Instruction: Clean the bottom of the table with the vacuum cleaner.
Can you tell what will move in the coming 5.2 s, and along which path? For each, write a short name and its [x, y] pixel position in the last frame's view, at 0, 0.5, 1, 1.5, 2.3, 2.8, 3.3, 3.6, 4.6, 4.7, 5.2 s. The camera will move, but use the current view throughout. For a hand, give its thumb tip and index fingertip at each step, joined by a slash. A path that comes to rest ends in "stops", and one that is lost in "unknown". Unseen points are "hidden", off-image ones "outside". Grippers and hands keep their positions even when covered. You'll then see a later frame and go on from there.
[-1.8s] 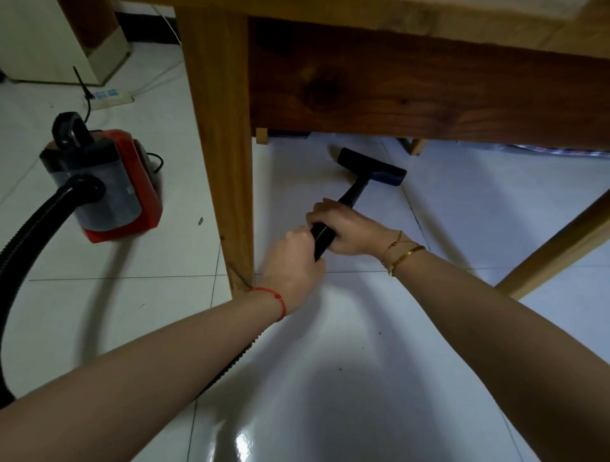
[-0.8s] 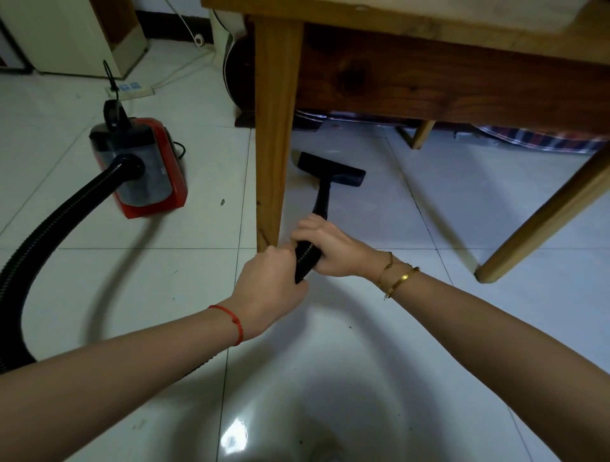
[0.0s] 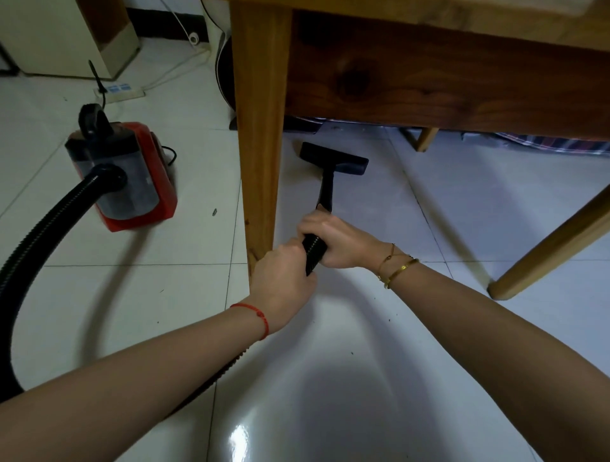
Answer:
black vacuum hose with wand and floor nozzle: [320, 229] [332, 204] [317, 241] [260, 284] [375, 236] [447, 250] [519, 189] [551, 160] [373, 411] hidden hidden
left hand: [305, 261]/[302, 254] [316, 238]/[312, 226] [288, 272]/[283, 265] [198, 321]/[186, 311] [334, 259]/[324, 250] [359, 291]/[328, 265] [489, 203]/[452, 191] [537, 170]/[501, 164] unknown
right hand: [314, 247]/[308, 246] [323, 226]/[319, 225] [302, 259]/[301, 255] [230, 303]/[237, 286] [340, 251]/[349, 244] [384, 274]/[396, 264] [480, 226]/[473, 216] [525, 190]/[519, 186] [256, 456]/[289, 420] outside unknown

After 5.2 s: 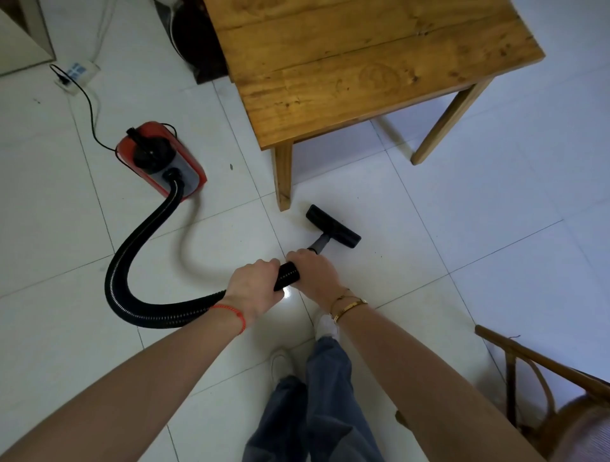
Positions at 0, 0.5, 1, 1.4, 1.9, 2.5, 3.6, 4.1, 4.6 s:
black vacuum hose with wand and floor nozzle: [305, 264] [370, 200] [420, 170] [400, 182] [297, 241] [146, 288] [171, 135] [175, 105] [151, 142]
left hand: [276, 282]/[272, 271] [350, 212]/[347, 204] [404, 178]/[400, 171] [380, 190]/[376, 183] [269, 254]/[266, 244] [105, 310]/[102, 302] [152, 152]/[146, 147] [159, 121]/[152, 115] [128, 158]/[126, 153]
right hand: [288, 271]/[292, 266] [360, 207]/[361, 207] [409, 178]/[408, 176] [385, 190]/[386, 188] [283, 248]/[286, 243] [134, 296]/[139, 292] [167, 149]/[166, 148] [170, 117]/[170, 116] [142, 155]/[146, 154]

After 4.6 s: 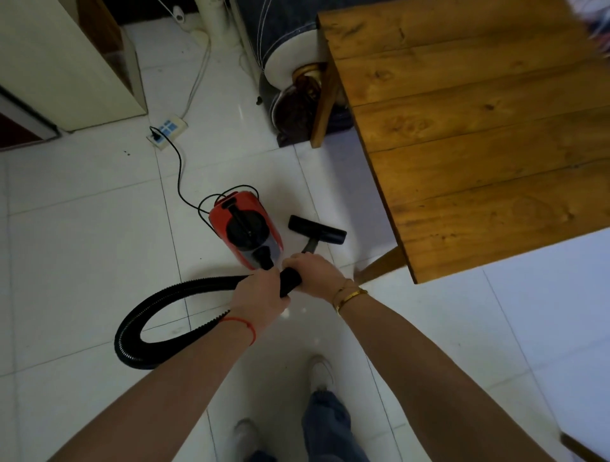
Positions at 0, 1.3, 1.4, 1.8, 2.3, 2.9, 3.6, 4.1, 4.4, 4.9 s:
black vacuum hose with wand and floor nozzle: [301, 269] [351, 392] [370, 397] [437, 385] [500, 336] [510, 343] [381, 376] [278, 361] [268, 345] [300, 299]
left hand: [283, 290]/[278, 280] [322, 402]/[321, 395] [341, 406]/[342, 399] [416, 394]/[414, 382] [482, 344]/[478, 334] [495, 352]/[488, 338] [354, 380]/[353, 366] [249, 359]/[248, 353] [220, 330]/[232, 311] [220, 225]/[233, 209]
right hand: [290, 280]/[291, 277] [334, 390]/[336, 383] [351, 394]/[353, 387] [417, 381]/[417, 375] [480, 335]/[479, 330] [490, 342]/[488, 338] [366, 373]/[365, 368] [262, 360]/[266, 352] [258, 344]/[264, 336] [295, 297]/[296, 290]

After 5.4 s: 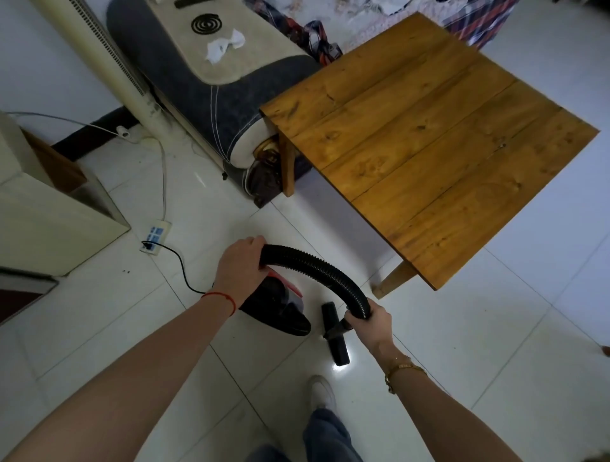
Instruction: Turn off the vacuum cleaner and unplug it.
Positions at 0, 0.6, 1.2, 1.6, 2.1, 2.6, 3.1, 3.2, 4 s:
black vacuum hose with wand and floor nozzle: [361, 311] [348, 305] [323, 308] [302, 307] [292, 302] [288, 298] [284, 297] stops
left hand: [266, 265]/[263, 250] [239, 275]/[234, 270] [245, 289]/[243, 271] [259, 297]/[250, 270] [253, 294]/[248, 271] [231, 303]/[232, 288] [234, 293]/[236, 279] [235, 294]/[238, 281] [239, 292]/[240, 283]
right hand: [348, 315]/[350, 306] [336, 305]/[340, 299] [301, 299]/[325, 293] [269, 315]/[305, 294] [268, 304]/[295, 287] [267, 301]/[288, 289] [267, 297]/[284, 292] stops

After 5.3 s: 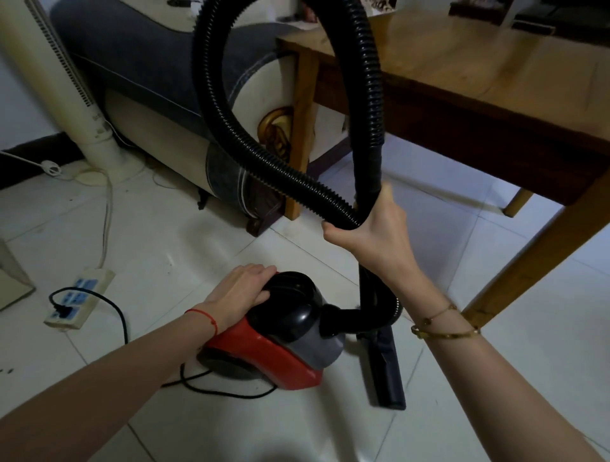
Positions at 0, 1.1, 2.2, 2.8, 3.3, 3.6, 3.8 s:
red and black vacuum cleaner canister: [276, 331] [224, 253] [220, 247] [216, 242] stops
black vacuum hose with wand and floor nozzle: [368, 210] [266, 139] [264, 143] [275, 162] stops
left hand: [268, 288]/[274, 279] [205, 216]/[209, 206] [199, 218]/[190, 191] [147, 241]/[135, 218] [45, 294]/[46, 270] [24, 310]/[14, 297] [47, 315]/[31, 306]
right hand: [326, 224]/[359, 200] [232, 146]/[255, 122] [210, 161]/[263, 114] [149, 189]/[152, 153] [105, 240]/[108, 235] [56, 266]/[72, 269] [29, 285]/[53, 284]

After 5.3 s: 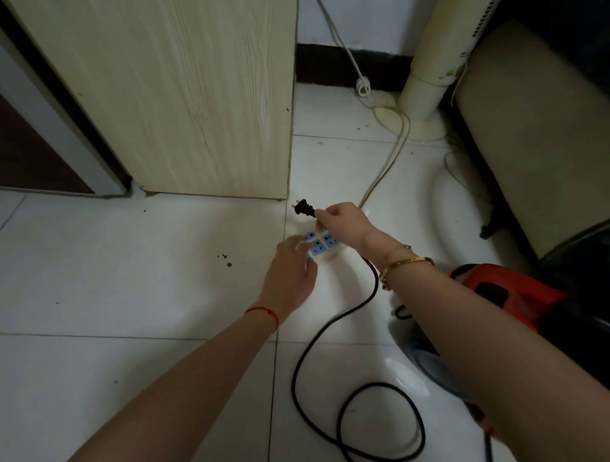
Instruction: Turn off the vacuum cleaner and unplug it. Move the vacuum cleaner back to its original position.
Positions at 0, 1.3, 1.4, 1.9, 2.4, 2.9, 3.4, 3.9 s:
red and black vacuum cleaner canister: [519, 329] [519, 329] [519, 329] [519, 329] [519, 329] [534, 376] [521, 370] [505, 365]
black power cord with plug: [304, 208] [453, 292] [450, 300] [433, 328] [399, 313] outside outside outside
left hand: [311, 257]/[310, 245] [321, 378]/[316, 360] [303, 374]/[302, 348] [302, 365]/[294, 342] [405, 270]/[403, 298] outside outside outside
right hand: [319, 211]/[318, 231] [439, 327]/[422, 322] [433, 332]/[418, 329] [440, 361]/[453, 391] [539, 353]/[560, 413] outside outside outside

